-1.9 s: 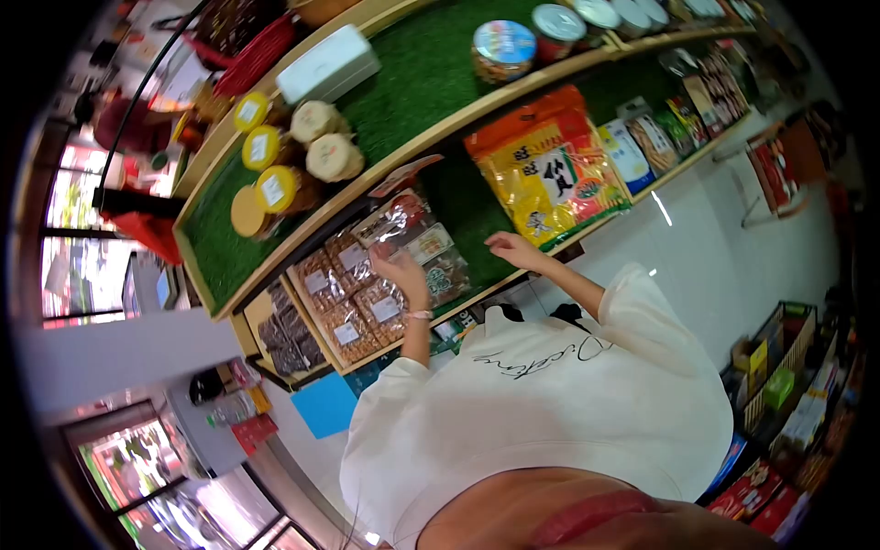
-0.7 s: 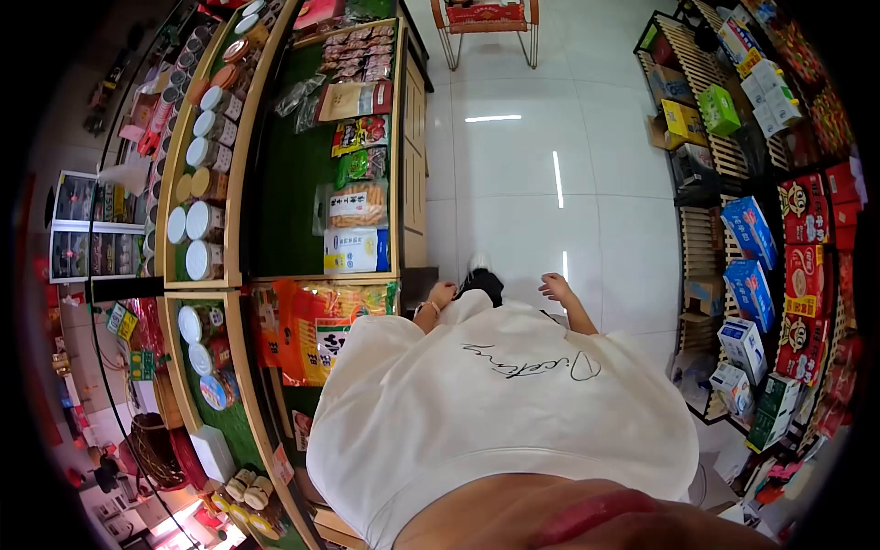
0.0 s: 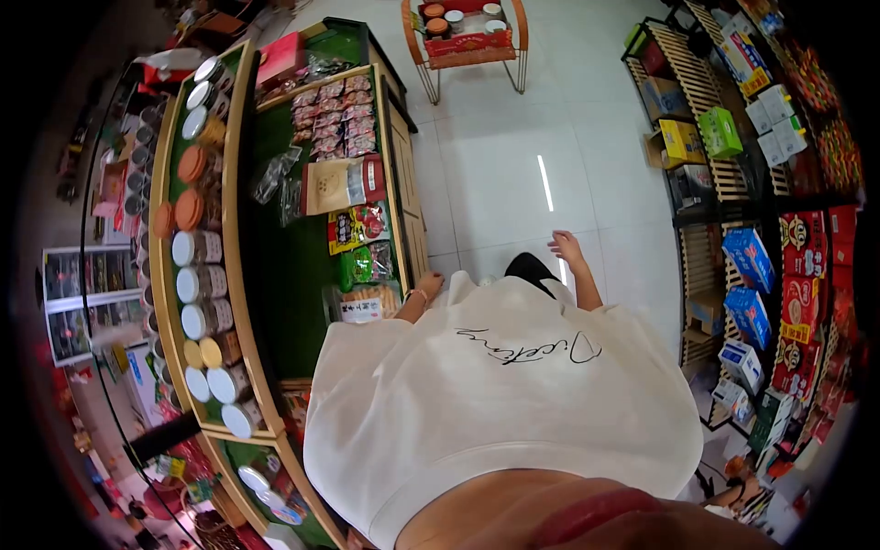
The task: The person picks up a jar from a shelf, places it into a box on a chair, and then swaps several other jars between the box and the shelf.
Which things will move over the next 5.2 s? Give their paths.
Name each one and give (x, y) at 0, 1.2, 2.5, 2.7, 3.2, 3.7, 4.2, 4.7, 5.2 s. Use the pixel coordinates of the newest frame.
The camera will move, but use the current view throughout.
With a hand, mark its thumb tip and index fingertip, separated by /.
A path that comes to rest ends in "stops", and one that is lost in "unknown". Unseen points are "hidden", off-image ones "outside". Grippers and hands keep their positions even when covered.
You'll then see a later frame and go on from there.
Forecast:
clear plastic jar with printed white label: (454, 18) (454, 18) (454, 18) (454, 18) (454, 18) (454, 18) (450, 18) outside outside
left hand: (443, 278)/(442, 279) (451, 111)/(449, 117) (432, 36)/(433, 42) (434, 24)/(434, 29) (447, 14)/(444, 20) (444, 25)/(440, 31) (449, 15)/(446, 26) outside outside
right hand: (554, 235)/(552, 234) (540, 113)/(540, 118) (500, 30)/(503, 36) (492, 17)/(496, 22) (473, 17)/(475, 20) (473, 20)/(476, 22) (454, 18)/(445, 11) outside outside

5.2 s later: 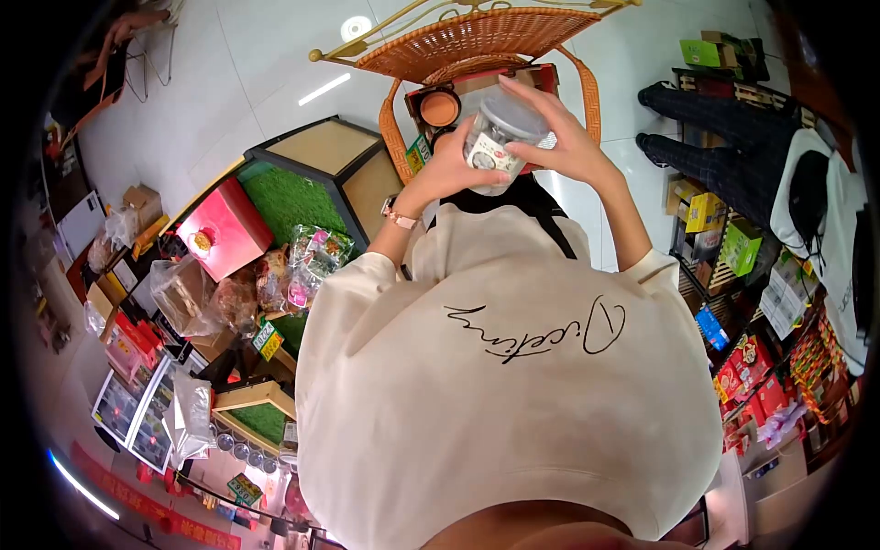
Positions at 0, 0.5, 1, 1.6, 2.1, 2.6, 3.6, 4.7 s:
clear plastic jar with printed white label: (500, 139) (542, 254) (607, 316) (550, 441) (555, 465) (527, 469) (472, 513) hidden
left hand: (508, 180)/(493, 118) (543, 284)/(542, 209) (616, 328)/(595, 283) (566, 444)/(537, 437) (562, 470)/(550, 467) (531, 475)/(526, 471) (476, 517)/(472, 513) unknown
right hand: (517, 146)/(508, 83) (584, 269)/(567, 223) (624, 316)/(602, 314) (545, 456)/(513, 456) (551, 472)/(536, 469) (519, 476)/(512, 469) (466, 520)/(463, 514) unknown

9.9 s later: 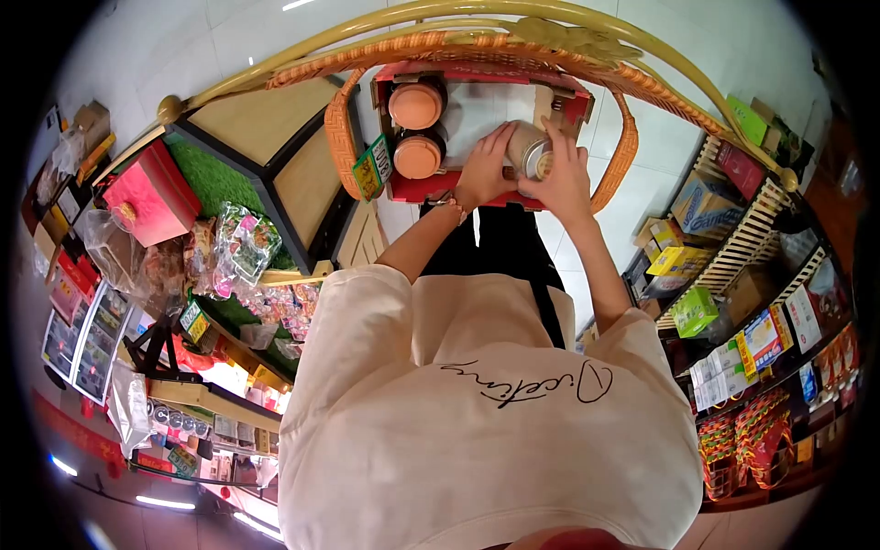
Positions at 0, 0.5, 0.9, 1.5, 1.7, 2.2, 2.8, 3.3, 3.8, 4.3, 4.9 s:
jar of beige food with silver lid: (531, 151) (550, 300) (529, 379) (418, 446) (411, 441) (441, 452) (423, 467) (420, 483) (436, 462) (447, 462) (416, 460)
left hand: (520, 180)/(513, 130) (531, 316)/(534, 251) (540, 428)/(503, 382) (445, 469)/(399, 440) (429, 457)/(399, 436) (449, 462)/(436, 450) (427, 475)/(423, 464) (420, 487)/(422, 478) (437, 467)/(438, 459) (447, 468)/(448, 460) (419, 462)/(418, 459)
right hand: (528, 179)/(545, 121) (537, 378)/(601, 284) (598, 364)/(535, 333) (417, 454)/(399, 434) (392, 482)/(380, 480) (482, 539)/(475, 540) (427, 527)/(426, 530) (414, 488)/(413, 484) (430, 467)/(432, 459) (443, 467)/(445, 459) (416, 463)/(413, 457)

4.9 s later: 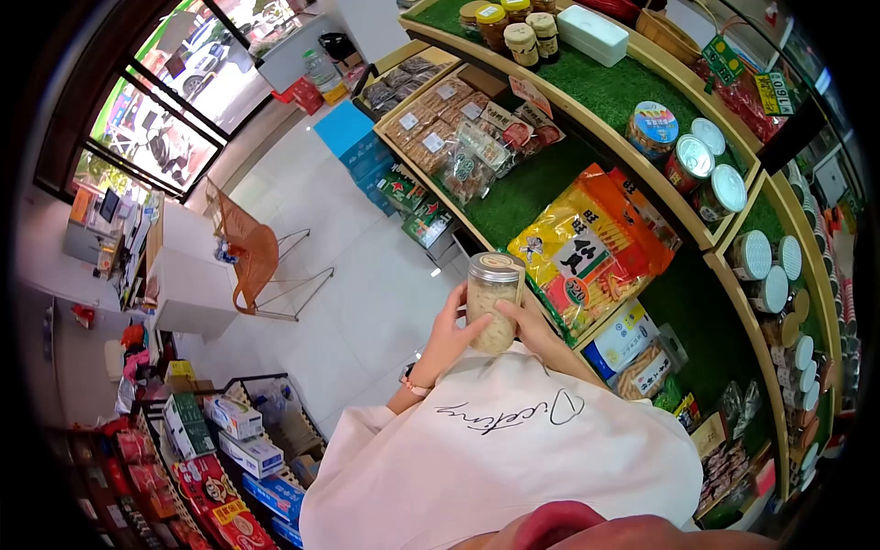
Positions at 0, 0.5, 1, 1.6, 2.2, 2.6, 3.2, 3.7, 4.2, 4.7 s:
jar of beige food with silver lid: (494, 301) (522, 186) (599, 62) (616, 96) (619, 99) (619, 99) (619, 99) hidden hidden hidden
left hand: (491, 322)/(472, 283) (525, 222)/(518, 177) (599, 94)/(603, 61) (608, 116)/(620, 87) (593, 138)/(591, 101) (511, 348)/(525, 351) (536, 392)/(538, 387) (577, 435)/(576, 429) (632, 487)/(629, 482) (628, 467)/(628, 461)
right hand: (499, 303)/(497, 278) (519, 209)/(553, 173) (615, 68)/(628, 68) (606, 146)/(606, 143) (472, 392)/(470, 393) (479, 410)/(477, 411) (454, 475)/(451, 472) (481, 485)/(476, 481) (552, 535)/(547, 531) (550, 543)/(545, 537)

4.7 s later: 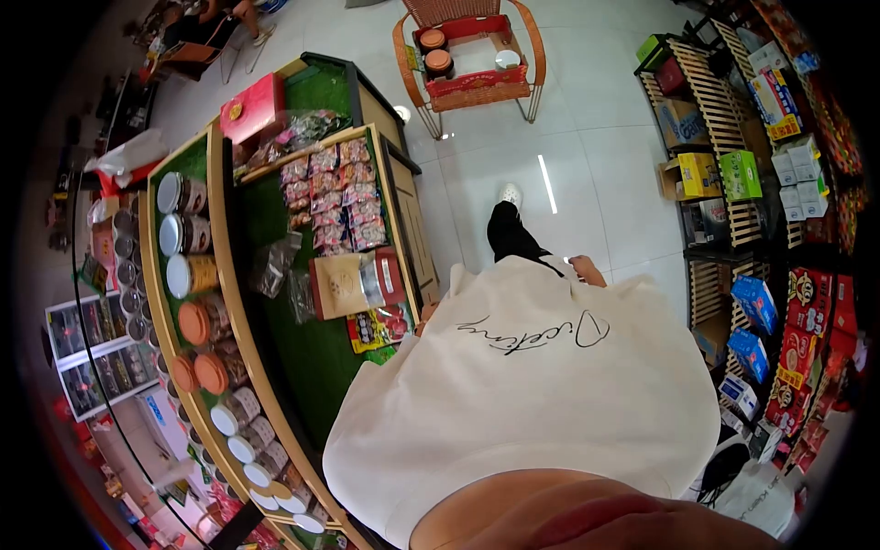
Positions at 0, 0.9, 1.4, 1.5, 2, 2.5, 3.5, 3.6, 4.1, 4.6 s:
clear jar of dried plums: (506, 60) (506, 60) (506, 60) (506, 60) (504, 58) (483, 22) outside outside outside (574, 254)
left hand: (443, 299)/(441, 300) (497, 134)/(497, 136) (464, 64)/(467, 70) (472, 61)/(474, 67) (497, 50)/(501, 54) (466, 11)/(473, 20) outside outside outside (617, 245)/(573, 281)
right hand: (566, 258)/(567, 261) (545, 155)/(549, 159) (509, 71)/(515, 72) (499, 61)/(507, 59) (500, 64)/(505, 48) (486, 14)/(492, 4) outside outside outside (559, 234)/(535, 260)

